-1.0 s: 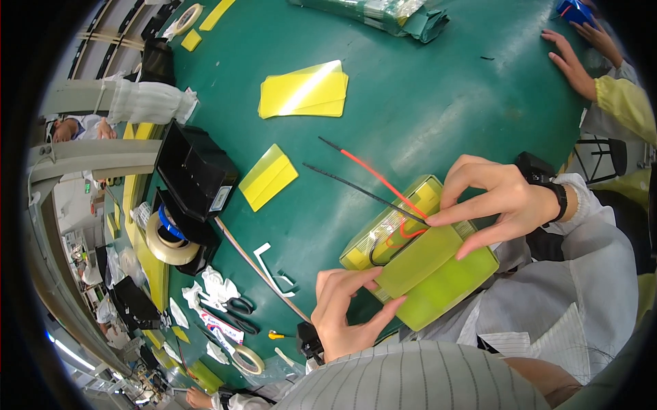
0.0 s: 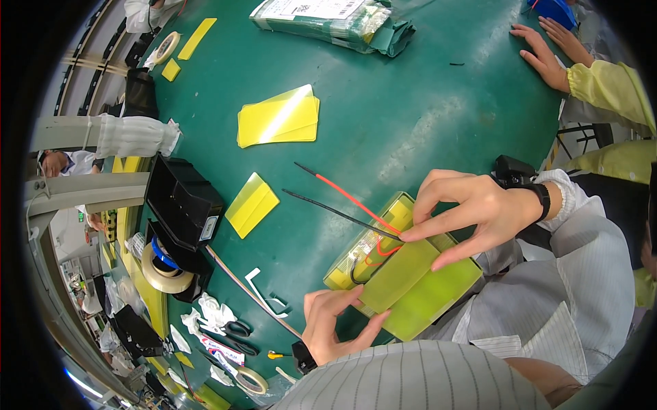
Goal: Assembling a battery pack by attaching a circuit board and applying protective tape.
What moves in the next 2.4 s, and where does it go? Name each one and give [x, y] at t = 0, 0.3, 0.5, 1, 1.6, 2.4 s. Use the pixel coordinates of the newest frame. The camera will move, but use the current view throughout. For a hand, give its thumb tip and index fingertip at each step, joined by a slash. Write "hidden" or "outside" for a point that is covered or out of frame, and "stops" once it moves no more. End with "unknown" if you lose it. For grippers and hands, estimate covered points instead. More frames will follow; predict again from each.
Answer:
left hand: [386, 312]/[358, 290] [387, 311]/[358, 291] [388, 312]/[357, 291] [383, 311]/[390, 296] [378, 313]/[381, 297] [383, 311]/[350, 291]

